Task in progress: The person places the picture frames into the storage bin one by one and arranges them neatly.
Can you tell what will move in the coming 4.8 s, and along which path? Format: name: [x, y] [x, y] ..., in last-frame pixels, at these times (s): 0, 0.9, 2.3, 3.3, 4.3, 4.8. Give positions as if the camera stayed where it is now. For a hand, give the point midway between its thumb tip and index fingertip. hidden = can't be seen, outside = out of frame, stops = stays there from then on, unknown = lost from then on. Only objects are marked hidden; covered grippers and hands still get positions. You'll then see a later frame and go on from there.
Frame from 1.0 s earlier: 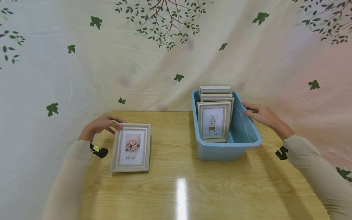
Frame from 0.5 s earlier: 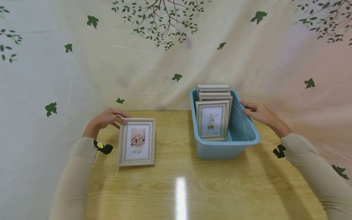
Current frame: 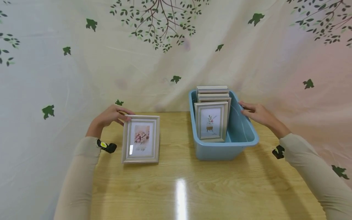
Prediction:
cream picture frame with pink flower print: [141, 139] [158, 120] [195, 99] [219, 100] [220, 114] [219, 119]
left hand: [133, 117] [147, 96] [183, 72] [207, 76] [210, 90] [210, 98]

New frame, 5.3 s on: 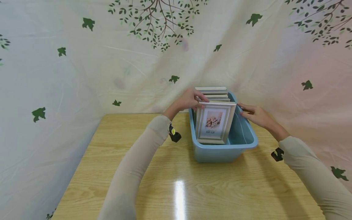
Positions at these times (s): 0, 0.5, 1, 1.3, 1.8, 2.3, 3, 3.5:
cream picture frame with pink flower print: [215, 123] [214, 126] [214, 128] [214, 129] [213, 129] stops
left hand: [207, 105] [205, 109] [206, 112] [205, 113] [204, 111] [202, 107] [190, 102] [167, 76]
right hand: [239, 108] [239, 107] [240, 108] [240, 108] [240, 107] [239, 107] [241, 100] [227, 70]

